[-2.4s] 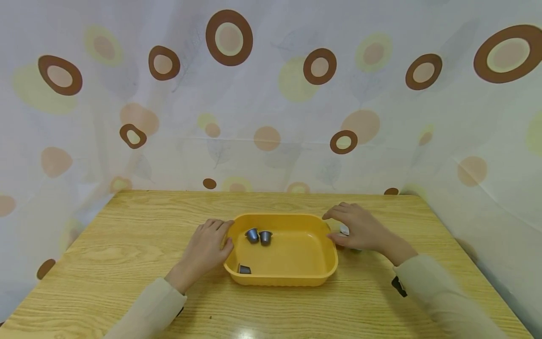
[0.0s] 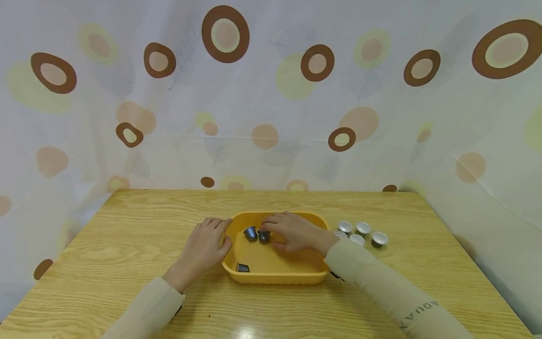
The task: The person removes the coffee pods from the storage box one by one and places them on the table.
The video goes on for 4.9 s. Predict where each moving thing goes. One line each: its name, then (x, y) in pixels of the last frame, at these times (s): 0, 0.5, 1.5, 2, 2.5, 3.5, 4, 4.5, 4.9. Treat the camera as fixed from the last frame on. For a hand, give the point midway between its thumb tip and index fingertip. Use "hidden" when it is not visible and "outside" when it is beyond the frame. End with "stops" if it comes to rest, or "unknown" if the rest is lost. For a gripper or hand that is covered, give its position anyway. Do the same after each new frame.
dark grey coffee pod with foil lid: (264, 236) (264, 238) (268, 240) (269, 240) (270, 241) (274, 238) (280, 236) (291, 234) (299, 229)
right hand: (272, 235) (272, 236) (274, 237) (275, 237) (276, 240) (279, 237) (284, 235) (293, 233) (299, 229)

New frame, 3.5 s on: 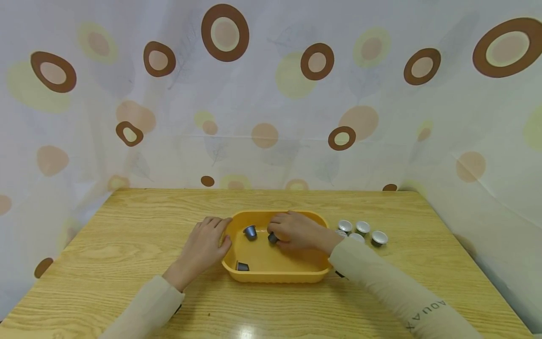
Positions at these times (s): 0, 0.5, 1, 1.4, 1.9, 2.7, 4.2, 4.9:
dark grey coffee pod with foil lid: (274, 237) (280, 235) (290, 233) (299, 228) (310, 222) (333, 218) (348, 245) (348, 254)
right hand: (279, 236) (284, 234) (292, 232) (299, 228) (309, 222) (331, 217) (346, 243) (347, 253)

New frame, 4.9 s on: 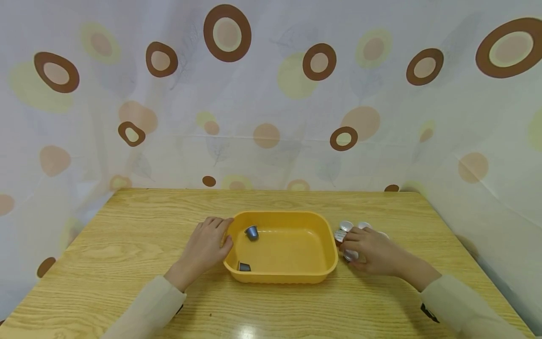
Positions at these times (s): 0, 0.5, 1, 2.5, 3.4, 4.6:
right hand: (348, 254) (348, 255) (347, 254) (333, 234) (297, 240) (260, 256)

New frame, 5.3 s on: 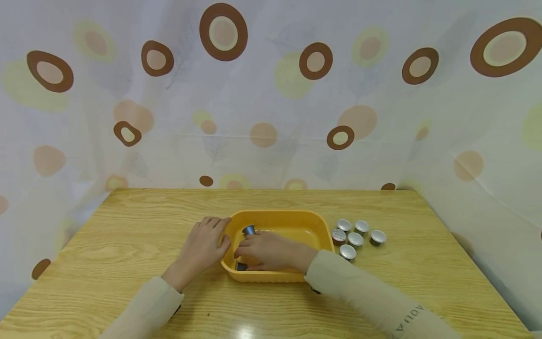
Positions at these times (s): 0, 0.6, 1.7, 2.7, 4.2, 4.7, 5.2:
dark grey coffee pod with foil lid: (241, 266) (241, 266) (246, 263) (254, 255) (312, 231) (336, 228) (355, 232)
right hand: (248, 261) (247, 262) (248, 263) (258, 254) (314, 231) (335, 227) (355, 232)

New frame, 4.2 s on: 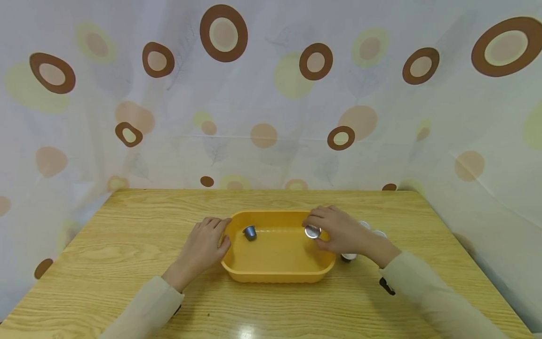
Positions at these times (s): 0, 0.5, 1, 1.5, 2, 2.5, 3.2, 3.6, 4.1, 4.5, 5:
dark grey coffee pod with foil lid: (313, 232) (336, 229) (355, 233) (368, 242) (372, 250) (372, 251) stops
right hand: (314, 231) (335, 228) (355, 233) (366, 241) (370, 248) (370, 251) (370, 251) (364, 239) (343, 230) (322, 228) (301, 229)

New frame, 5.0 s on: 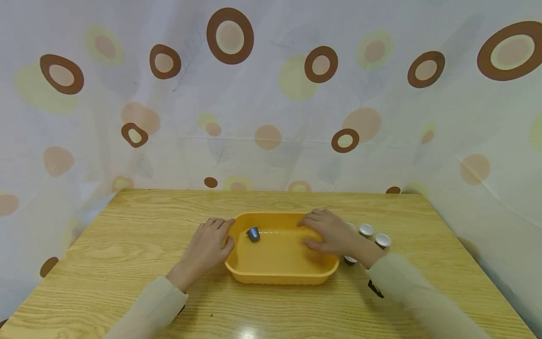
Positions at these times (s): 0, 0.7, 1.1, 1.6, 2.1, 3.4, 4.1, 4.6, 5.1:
right hand: (305, 231) (287, 229) (279, 227) (270, 226) (264, 229) (261, 232) (261, 234) (262, 237) (262, 239)

